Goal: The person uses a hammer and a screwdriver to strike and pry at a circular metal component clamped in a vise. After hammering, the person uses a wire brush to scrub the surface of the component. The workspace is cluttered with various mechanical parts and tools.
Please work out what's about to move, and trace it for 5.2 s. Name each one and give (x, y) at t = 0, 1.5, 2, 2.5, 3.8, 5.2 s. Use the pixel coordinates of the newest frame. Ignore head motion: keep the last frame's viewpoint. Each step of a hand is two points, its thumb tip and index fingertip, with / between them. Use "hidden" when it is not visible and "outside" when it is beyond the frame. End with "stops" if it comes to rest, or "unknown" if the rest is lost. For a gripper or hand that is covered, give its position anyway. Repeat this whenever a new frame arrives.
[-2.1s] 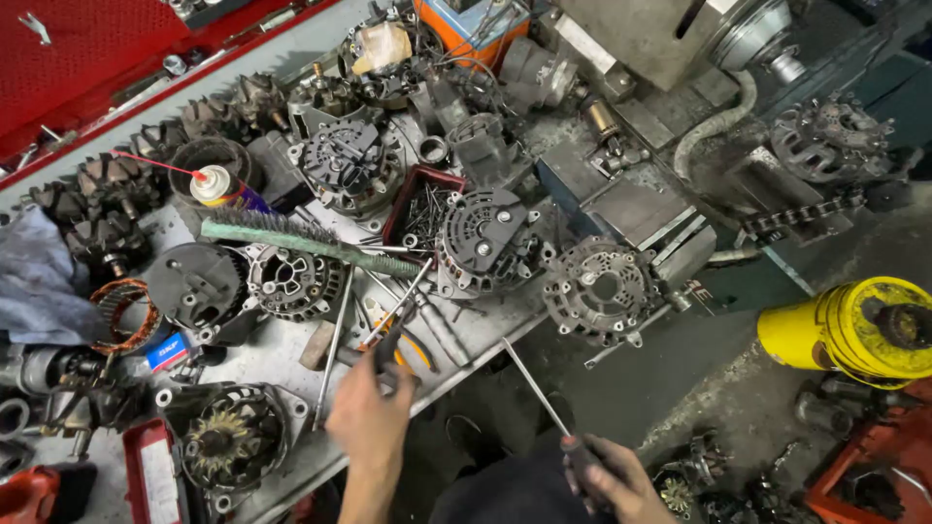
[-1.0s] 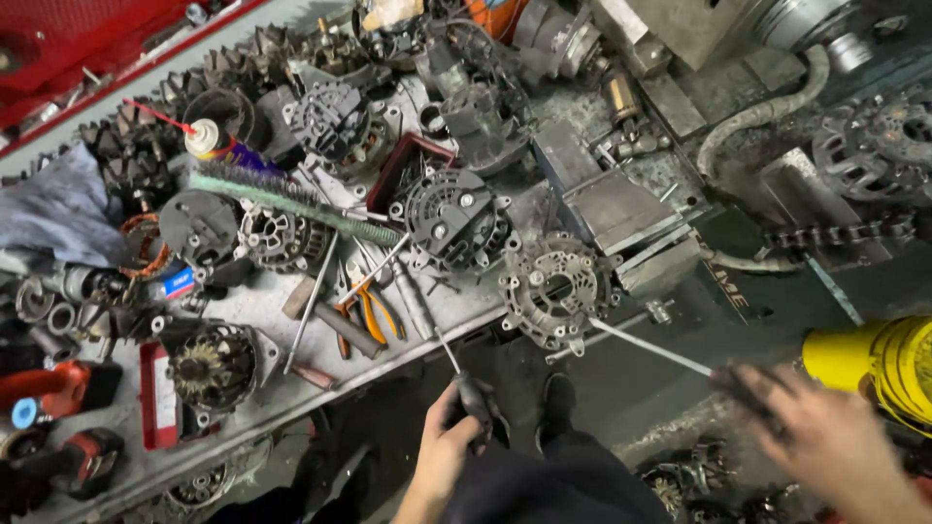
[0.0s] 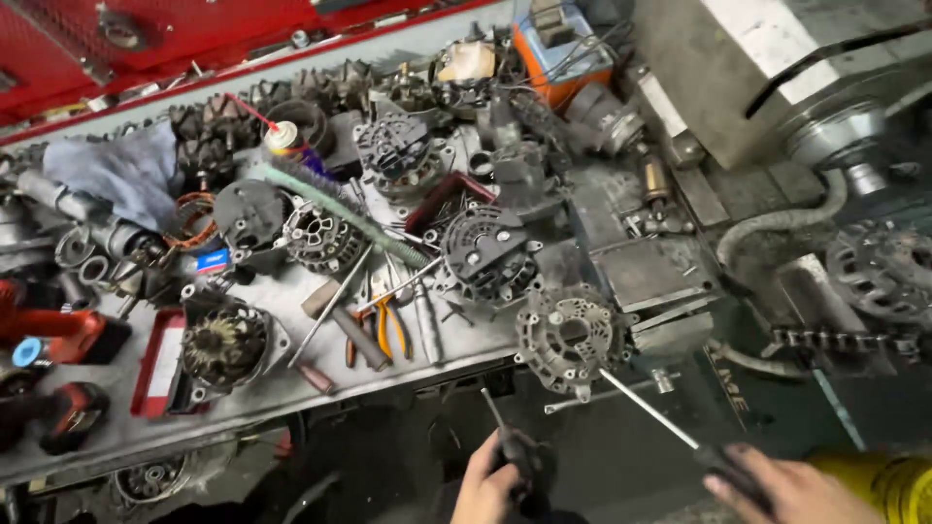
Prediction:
long screwdriver with black and red handle: (687, 440) (699, 479) (692, 488) (705, 494) (552, 474) (548, 466)
short screwdriver with black handle: (510, 442) (496, 437) (498, 329) (507, 328) (488, 400) (501, 458)
left hand: (518, 469)/(527, 437) (527, 441)/(513, 459) (542, 353)/(502, 313) (565, 374)/(520, 303) (519, 418)/(506, 388) outside/(497, 457)
right hand: (724, 493)/(735, 455) outside/(735, 490) outside/(734, 508) outside/(752, 509) (526, 495)/(526, 484) (523, 474)/(529, 460)

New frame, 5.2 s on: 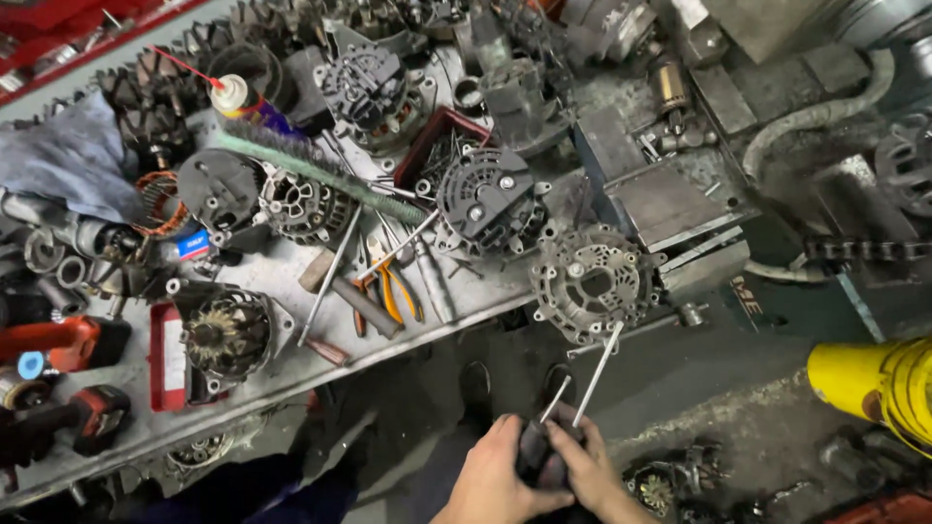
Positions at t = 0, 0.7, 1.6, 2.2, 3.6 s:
long screwdriver with black and red handle: (580, 413) (602, 370) (599, 417) stops
short screwdriver with black handle: (539, 429) (567, 400) (684, 399) (684, 437) (781, 445)
small sledge hammer with dark handle: (351, 295) (351, 295) (351, 311) (298, 299) (853, 464)
left hand: (565, 500)/(533, 428) (556, 449)/(546, 421) (374, 328)/(369, 294) (304, 313)/(277, 299) outside/(813, 511)
right hand: (556, 427)/(559, 409) (548, 403)/(563, 374) (684, 396)/(674, 403) (708, 402)/(676, 363) (824, 431)/(787, 419)

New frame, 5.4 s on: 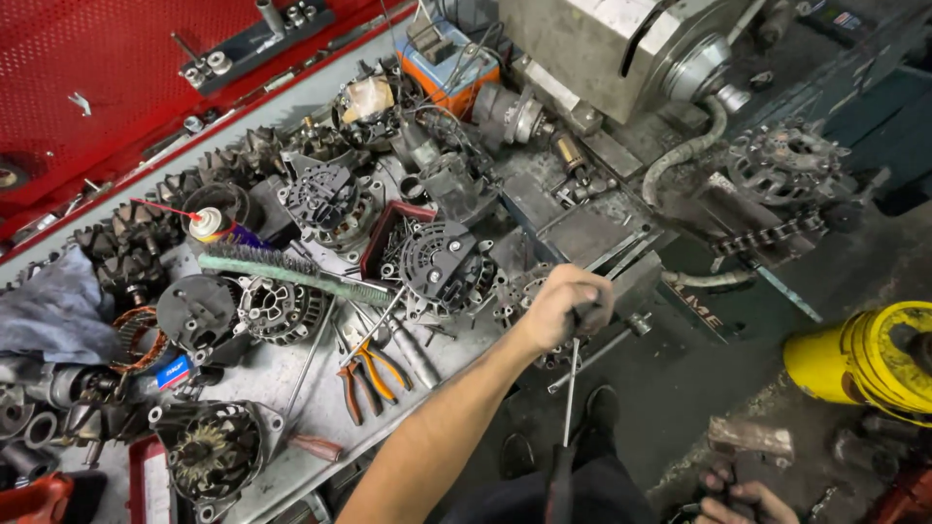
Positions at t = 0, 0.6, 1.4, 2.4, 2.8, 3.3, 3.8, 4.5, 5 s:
short screwdriver with black handle: (585, 311) (596, 314) (588, 301) (602, 300) (608, 304) (597, 301) (594, 297) (603, 295) (606, 302)
small sledge hammer with dark handle: hidden (739, 480) (864, 469) (685, 324) (711, 306) (648, 315) (687, 296) (725, 301) (714, 309)
left hand: (585, 287)/(593, 313) (611, 308)/(620, 327) (630, 325)/(610, 330) (635, 323)/(623, 322) (635, 335)/(616, 332) (629, 328)/(619, 324) (625, 327)/(621, 315) (646, 313)/(613, 323) (647, 316)/(638, 314)

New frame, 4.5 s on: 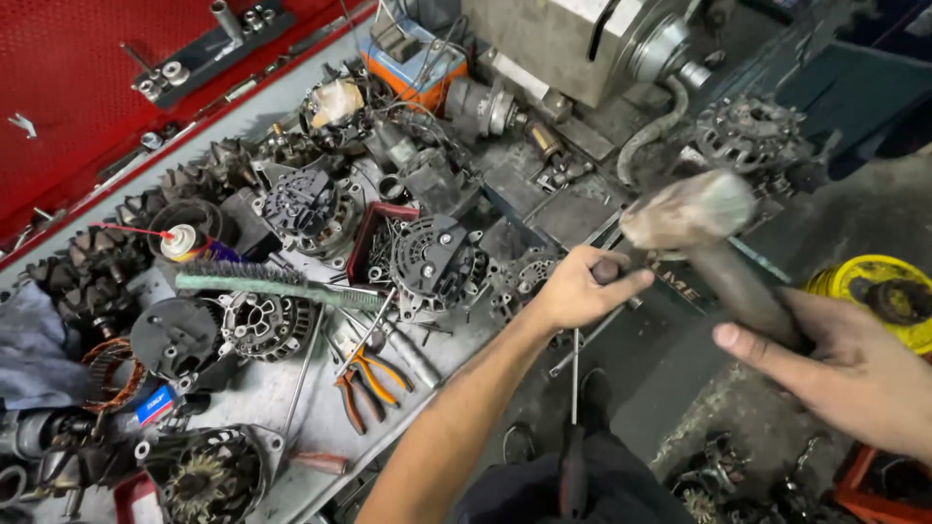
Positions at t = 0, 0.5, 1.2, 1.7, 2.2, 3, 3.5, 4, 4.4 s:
small sledge hammer with dark handle: (722, 265) (713, 273) (725, 255) (671, 286) (681, 265) (678, 274) (691, 288) (691, 255) (693, 293)
left hand: (649, 284)/(618, 299) (651, 286)/(641, 286) (640, 288)/(625, 296) (640, 289)/(644, 272) (639, 289)/(625, 289) (639, 294)/(634, 285) (633, 301)/(636, 288) (635, 291)/(622, 285) (607, 281)/(614, 270)
right hand: (717, 340)/(754, 346) (716, 352)/(764, 361) (715, 343)/(761, 350) (690, 364)/(727, 360) (707, 349)/(742, 328) (699, 354)/(732, 341) (722, 373)/(753, 364) (714, 352)/(746, 351) (725, 375)/(759, 374)

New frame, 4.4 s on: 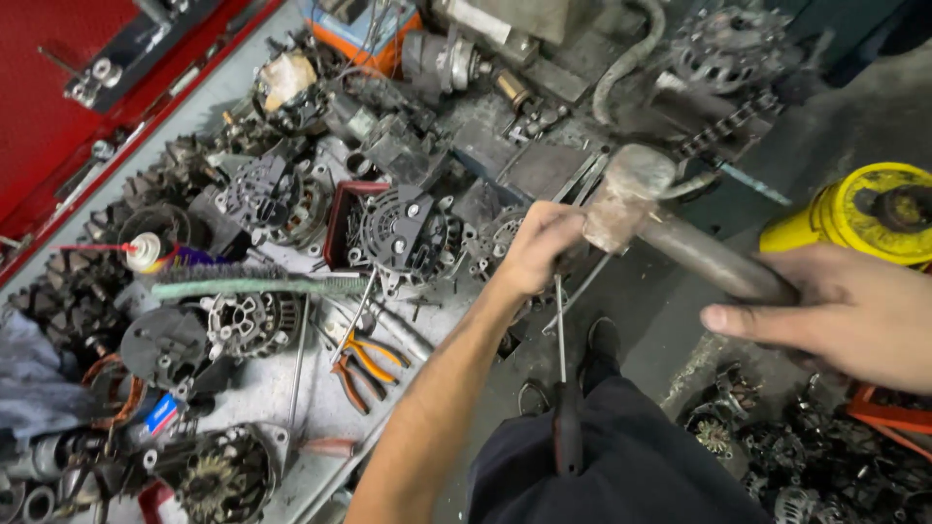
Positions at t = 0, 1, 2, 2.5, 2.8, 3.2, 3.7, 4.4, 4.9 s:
short screwdriver with black handle: (578, 236) (588, 235) (580, 238) (587, 238) (577, 241) (577, 237) (571, 247) (580, 239) (569, 260)
small sledge hammer with dark handle: (677, 240) (755, 330) (685, 221) (713, 198) (703, 233) (709, 185) (644, 242) (692, 273) (779, 313)
left hand: (589, 236)/(596, 223) (624, 229)/(614, 234) (623, 253)/(618, 238) (622, 253)/(610, 238) (616, 255)/(617, 235) (611, 254)/(598, 243) (609, 257)/(598, 248) (620, 255)/(621, 239) (603, 251)/(598, 262)
right hand: (712, 324)/(750, 318) (755, 396)/(788, 409) (697, 327)/(721, 309) (696, 321)/(736, 311) (721, 335)/(757, 287) (690, 297)/(730, 288) (657, 325)/(715, 324) (722, 368)/(747, 348) (779, 378)/(791, 391)

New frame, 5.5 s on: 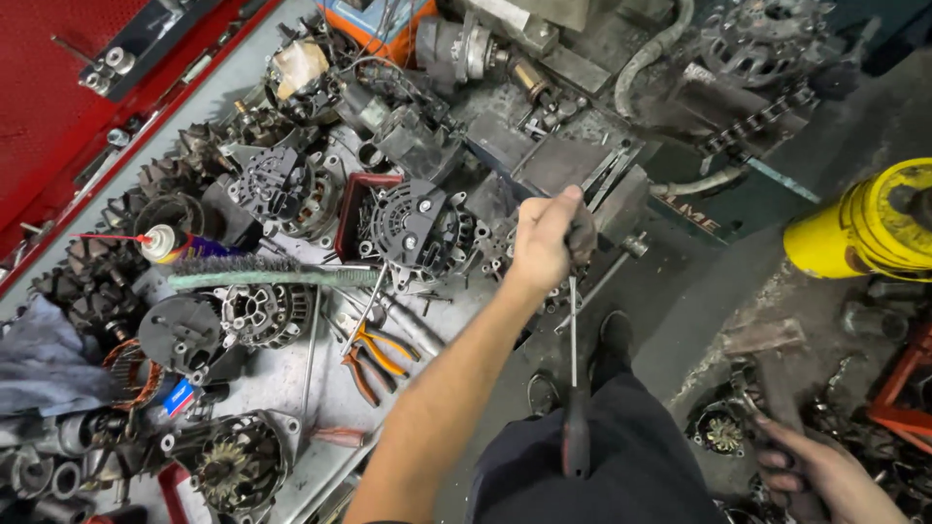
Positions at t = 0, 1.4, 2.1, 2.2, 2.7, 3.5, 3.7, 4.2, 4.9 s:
short screwdriver with black handle: (572, 237) (565, 225) (583, 208) (596, 197) (560, 207) (584, 211) (570, 209) (535, 201) (534, 242)
small sledge hammer with dark handle: (778, 393) (739, 362) (722, 365) (723, 368) (740, 382) (755, 407) (751, 402) (746, 404) (738, 425)
left hand: (582, 195)/(580, 249) (597, 228)/(587, 239) (610, 222)/(617, 218) (621, 211)/(624, 209) (569, 204)/(569, 206) (597, 207)/(615, 221) (571, 198)/(591, 213) (568, 187)/(567, 201) (529, 224)/(537, 231)
right hand: (765, 426)/(761, 434) (737, 431)/(716, 401) (717, 382)/(715, 403) (723, 388)/(717, 400) (754, 389)/(735, 401) (780, 404)/(735, 426) (775, 401)/(738, 412) (767, 407)/(735, 425) (753, 417)/(726, 446)

